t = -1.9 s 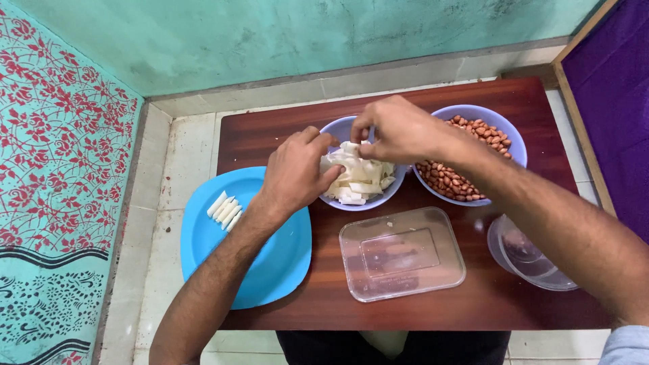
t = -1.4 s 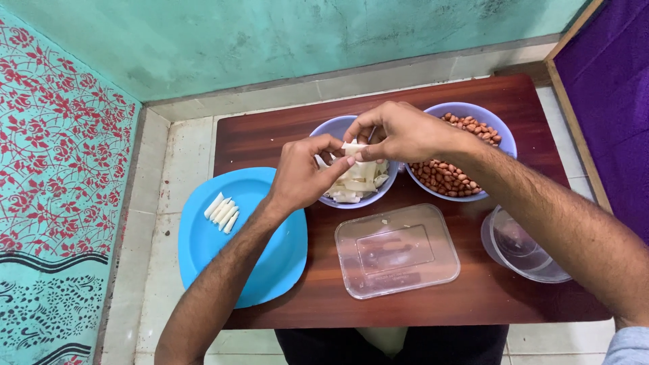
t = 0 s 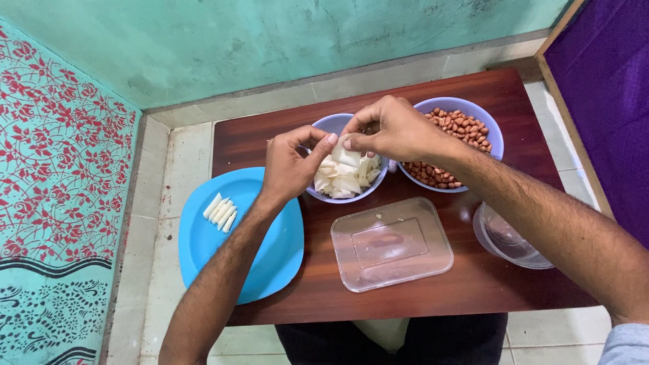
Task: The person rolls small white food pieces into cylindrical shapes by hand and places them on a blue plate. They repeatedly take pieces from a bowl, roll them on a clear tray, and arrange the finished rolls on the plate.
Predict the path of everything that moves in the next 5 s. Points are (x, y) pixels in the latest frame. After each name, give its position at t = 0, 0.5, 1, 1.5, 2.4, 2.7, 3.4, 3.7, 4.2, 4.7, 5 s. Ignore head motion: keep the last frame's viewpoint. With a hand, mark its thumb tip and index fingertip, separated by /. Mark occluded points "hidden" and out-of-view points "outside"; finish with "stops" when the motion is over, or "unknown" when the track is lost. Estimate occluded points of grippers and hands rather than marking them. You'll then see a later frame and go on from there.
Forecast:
thin white food slice: (347, 152) (350, 143) (346, 150) (353, 185) (372, 215) (364, 204) (368, 214) (372, 223) (374, 221) (382, 213) (372, 220)
left hand: (336, 134)/(336, 141) (325, 148)/(334, 141) (338, 162)/(336, 152) (346, 191)/(346, 186) (366, 212)/(358, 200) (351, 204)/(351, 197) (361, 209)/(365, 200) (363, 217)/(365, 211) (368, 224)/(372, 208) (381, 224)/(373, 216) (363, 211)/(363, 201)
right hand: (348, 146)/(344, 145) (355, 138)/(347, 140) (347, 159)/(338, 145) (367, 184)/(355, 171) (371, 200)/(366, 195) (373, 210)/(370, 193) (376, 203)/(366, 193) (378, 212)/(370, 206) (385, 212)/(378, 212) (380, 198)/(381, 176) (372, 211)/(370, 191)

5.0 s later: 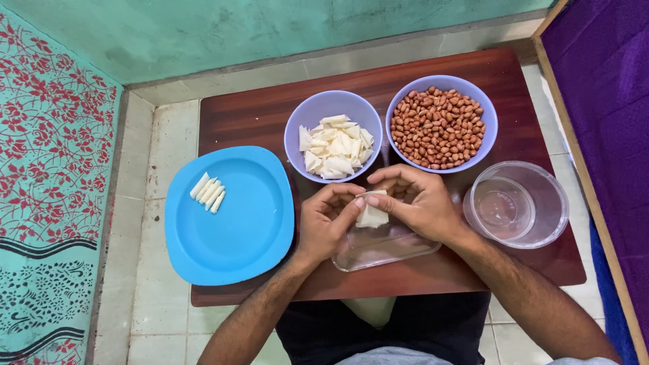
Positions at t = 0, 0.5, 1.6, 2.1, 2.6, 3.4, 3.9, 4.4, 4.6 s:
thin white food slice: (371, 209) (372, 215) (372, 206) (368, 195) (364, 193) (372, 200) (365, 203) (366, 192) (369, 198)
left hand: (362, 199)/(362, 189) (360, 206)/(360, 201) (361, 200)/(361, 193) (352, 194)/(350, 184) (358, 199)/(351, 179) (378, 209)/(371, 193) (363, 201)/(364, 187) (356, 201)/(353, 187) (365, 207)/(361, 188)
right hand: (371, 200)/(370, 179) (376, 202)/(371, 199) (375, 194)/(368, 188) (386, 185)/(375, 175) (387, 185)/(380, 170) (375, 191)/(371, 185) (372, 208)/(366, 197) (380, 195)/(369, 194) (372, 196)/(367, 189)

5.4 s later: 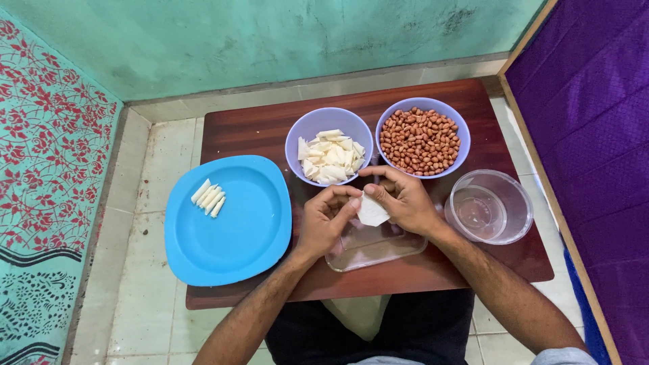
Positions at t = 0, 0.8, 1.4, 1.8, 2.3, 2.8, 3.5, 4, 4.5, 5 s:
thin white food slice: (372, 209) (383, 229) (374, 228) (374, 231) (378, 233) (372, 234) stops
left hand: (361, 201)/(362, 193) (371, 238)/(377, 221) (372, 244)/(366, 228) (373, 247)/(370, 234) (382, 248)/(382, 237) (402, 167)/(401, 148) (401, 141)/(408, 133) (406, 157)/(414, 141) (415, 164)/(418, 152) (426, 138)/(426, 127)
right hand: (367, 186)/(359, 172) (384, 228)/(378, 194) (390, 244)/(386, 238) (391, 248)/(385, 243) (431, 171)/(425, 141) (420, 145)/(408, 136) (429, 128)/(412, 119) (447, 131)/(415, 121) (449, 133)/(418, 119) (429, 141)/(423, 106)

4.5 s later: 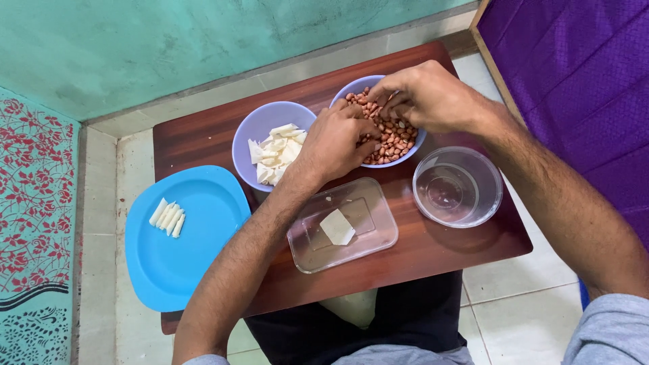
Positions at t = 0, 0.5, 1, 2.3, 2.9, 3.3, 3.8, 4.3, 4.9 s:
reddish-brown peanut: hidden (374, 116) (351, 182) hidden hidden hidden hidden hidden hidden
left hand: (375, 147)/(378, 133) (375, 122)/(371, 111) (349, 184)/(352, 184) (337, 251)/(336, 251) (338, 251)/(338, 250) (338, 251)/(336, 249) (337, 248)/(335, 245) stops
right hand: (404, 109)/(368, 100) (377, 125)/(365, 87) (356, 198)/(347, 189) (349, 246)/(345, 242) (350, 249)/(346, 245) (347, 252)/(345, 248) (346, 245)/(346, 244) stops

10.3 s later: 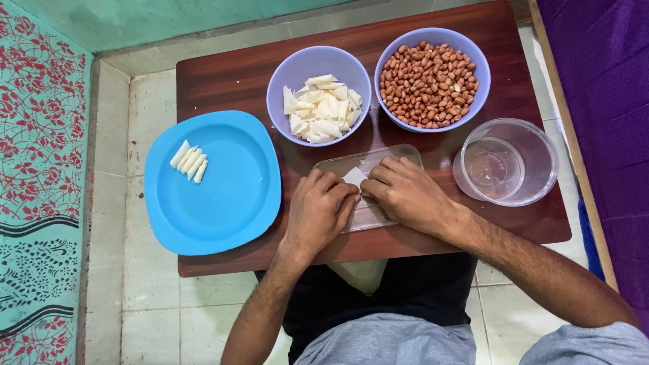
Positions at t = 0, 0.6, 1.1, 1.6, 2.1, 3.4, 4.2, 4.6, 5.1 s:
left hand: (355, 196)/(354, 194) (355, 196)/(354, 193) (356, 192)/(354, 191) (355, 194)/(355, 192) (355, 189)/(351, 189) (351, 189)/(345, 194) stops
right hand: (367, 189)/(373, 192) (366, 191)/(371, 191) (364, 190)/(371, 189) (364, 188)/(374, 189) (363, 190)/(369, 186) (364, 181)/(363, 182) stops

